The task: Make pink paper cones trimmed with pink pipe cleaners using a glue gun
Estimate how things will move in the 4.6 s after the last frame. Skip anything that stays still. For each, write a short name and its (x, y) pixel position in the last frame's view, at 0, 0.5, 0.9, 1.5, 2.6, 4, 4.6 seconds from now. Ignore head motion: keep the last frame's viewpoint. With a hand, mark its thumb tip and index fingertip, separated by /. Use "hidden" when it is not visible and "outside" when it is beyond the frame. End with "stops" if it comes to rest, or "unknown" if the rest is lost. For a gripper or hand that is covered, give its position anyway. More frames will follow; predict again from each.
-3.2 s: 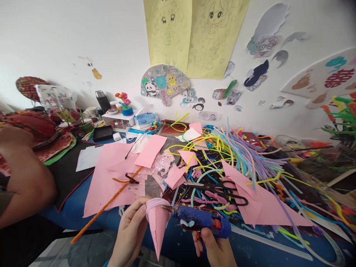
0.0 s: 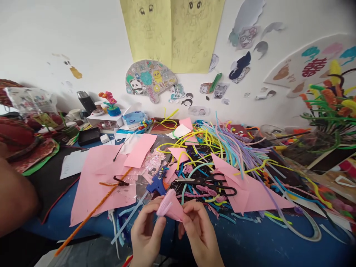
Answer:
pink paper cone: (173, 208) (173, 213) (174, 215) (178, 219) (179, 225) (187, 218) (187, 218)
left hand: (163, 214)/(164, 209) (163, 225)/(168, 225) (167, 226)/(172, 234) (173, 230)/(175, 239) unknown
right hand: (185, 214)/(183, 215) (186, 230)/(179, 229) (183, 230)/(176, 226) (187, 241)/(177, 230) (191, 237)/(187, 235) (195, 227)/(197, 217) (195, 228)/(195, 223)

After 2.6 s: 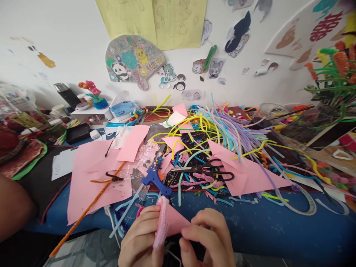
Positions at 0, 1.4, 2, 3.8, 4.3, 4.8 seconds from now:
pink paper cone: (170, 221) (181, 210) (180, 211) hidden hidden (203, 200)
right hand: (184, 232)/(179, 230) (190, 218)/(191, 209) (189, 220)/(188, 216) (261, 166)/(250, 159) (300, 162)/(293, 163) (333, 150)/(315, 144)

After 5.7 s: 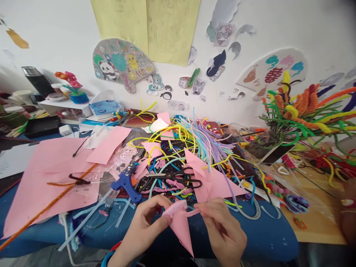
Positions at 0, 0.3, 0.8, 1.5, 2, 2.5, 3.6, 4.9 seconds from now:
pink paper cone: (180, 224) (160, 214) (154, 203) (159, 225) (164, 232) (164, 231) (162, 229) (163, 241)
pale pink pipe cleaner: (192, 213) (229, 175) (210, 189) (171, 217) (166, 216) (166, 215) (171, 211) (165, 221)
left hand: (173, 212)/(171, 216) (150, 204)/(150, 209) (144, 195)/(146, 202) (151, 214)/(153, 217) (155, 217)/(158, 220) (157, 218)/(158, 218) (156, 209)/(157, 215) (159, 219)/(160, 225)
right hand: (204, 213)/(198, 212) (235, 181)/(227, 177) (167, 147)/(169, 143) (177, 214)/(168, 202) (177, 213)/(174, 213) (177, 215)/(172, 214) (178, 214)/(167, 213) (169, 219)/(169, 227)

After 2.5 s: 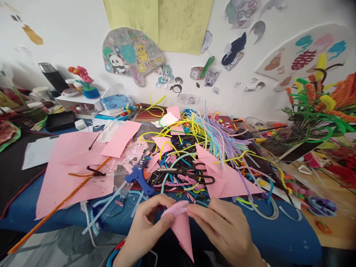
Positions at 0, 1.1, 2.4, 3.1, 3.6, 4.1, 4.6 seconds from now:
pink paper cone: (181, 226) (179, 224) (181, 235) (192, 238) (194, 238) (194, 241) (192, 240)
pale pink pipe cleaner: (182, 210) (187, 206) (182, 216) (188, 222) (190, 219) (190, 223) (191, 223)
left hand: (174, 212)/(174, 213) (172, 204)/(172, 210) (176, 214)/(177, 219) (176, 218)/(184, 222) (184, 228)/(186, 213) (187, 227)/(189, 229) (189, 222)/(186, 229)
right hand: (194, 212)/(189, 210) (196, 211)/(183, 208) (187, 214)/(185, 221) (197, 215)/(198, 229) (199, 212)/(198, 228) (197, 217)/(199, 233) (194, 217)/(198, 233)

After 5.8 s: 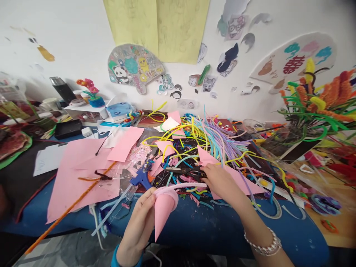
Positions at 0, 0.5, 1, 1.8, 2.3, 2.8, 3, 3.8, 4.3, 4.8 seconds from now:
pink paper cone: (164, 210) (155, 179) (152, 175) (155, 179) (155, 178) (152, 184) (169, 189) (228, 190) (235, 188) (232, 188)
black scissors: (190, 173) (196, 175) (187, 181) (185, 186) (186, 185) (187, 176) stops
pale pink pipe cleaner: (182, 186) (156, 164) (159, 164) (164, 168) hidden hidden hidden hidden hidden hidden
left hand: (157, 191)/(160, 198) (144, 184)/(144, 182) (149, 185)/(150, 183) (155, 189)/(157, 189) (154, 188)/(156, 187) (141, 183)/(142, 185) (158, 183)/(157, 187) (221, 184)/(218, 185) (226, 188)/(225, 183) (221, 188)/(220, 185)
right hand: (205, 176)/(201, 173) (208, 183)/(209, 175) (203, 185)/(200, 183) (204, 184)/(203, 191) (204, 185)/(203, 193) (203, 182)/(201, 175) (204, 175)/(197, 167) (236, 204)/(229, 176) (234, 195)/(239, 181) (232, 195)/(236, 182)

